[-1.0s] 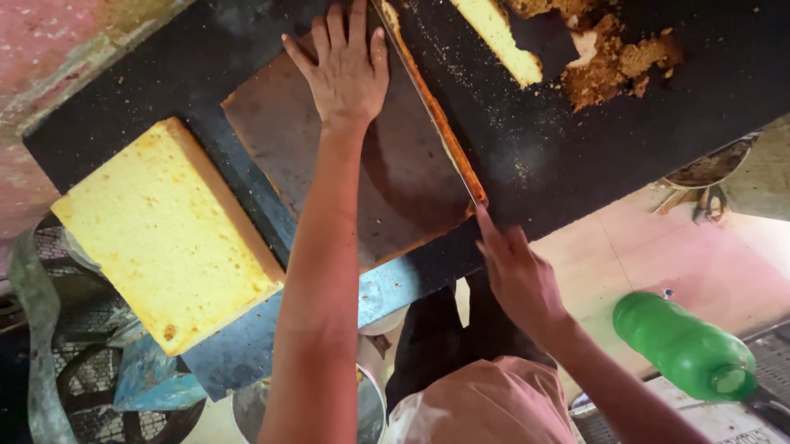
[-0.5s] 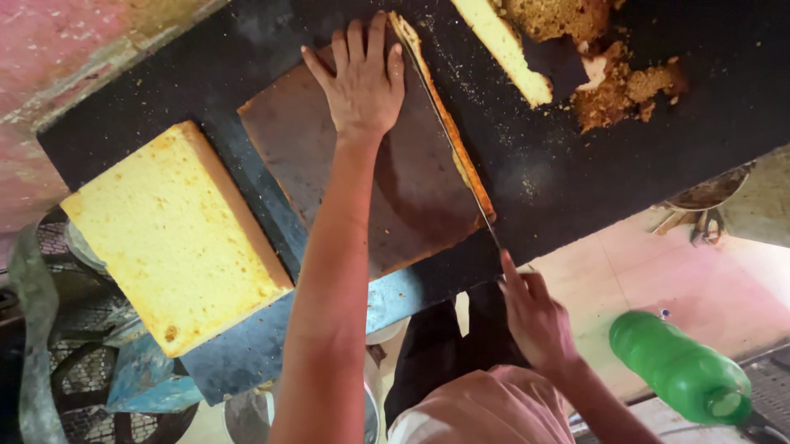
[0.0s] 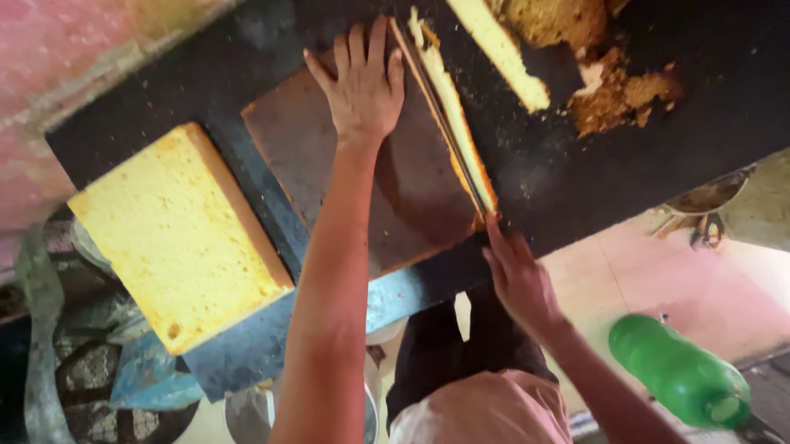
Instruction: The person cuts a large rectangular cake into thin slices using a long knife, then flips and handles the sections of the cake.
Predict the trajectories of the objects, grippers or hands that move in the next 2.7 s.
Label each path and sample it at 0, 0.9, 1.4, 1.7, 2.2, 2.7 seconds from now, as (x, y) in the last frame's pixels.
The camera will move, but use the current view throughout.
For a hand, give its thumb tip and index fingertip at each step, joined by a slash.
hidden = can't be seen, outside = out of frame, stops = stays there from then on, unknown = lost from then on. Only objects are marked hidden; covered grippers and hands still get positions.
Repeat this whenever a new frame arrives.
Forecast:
long knife with wooden handle: (448, 142) (634, 66) (634, 66) (588, 38) (520, 180) (480, 164)
brown-topped rectangular cake: (368, 153) (377, 181) (388, 163) (365, 177) stops
long strip of cake crust: (454, 117) (520, 102) stops
left hand: (395, 52)/(377, 19) (297, 140)/(267, 149) (350, 243)/(298, 229) (386, 215)/(355, 182) (411, 113)/(380, 74) (411, 88)/(386, 56)
right hand: (495, 264)/(496, 229) (454, 242)/(509, 194) (495, 121)/(490, 85) (599, 130)/(630, 77) (552, 233)/(554, 187) (525, 260)/(518, 220)

